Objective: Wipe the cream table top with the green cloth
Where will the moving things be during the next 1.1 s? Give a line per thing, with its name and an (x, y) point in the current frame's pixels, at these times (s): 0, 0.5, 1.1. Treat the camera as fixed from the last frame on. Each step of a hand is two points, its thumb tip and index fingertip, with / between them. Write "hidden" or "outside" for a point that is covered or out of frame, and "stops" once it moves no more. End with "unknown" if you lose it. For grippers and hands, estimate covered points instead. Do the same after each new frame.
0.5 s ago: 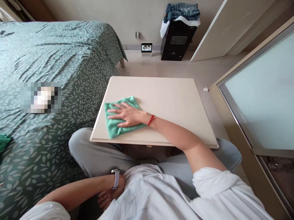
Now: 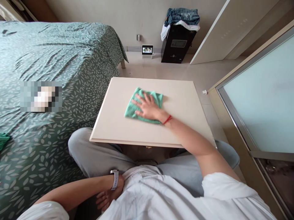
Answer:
green cloth: (144, 106) (169, 95) (155, 114)
right hand: (136, 113)/(132, 102) (158, 93)/(159, 86) (147, 120)/(141, 109)

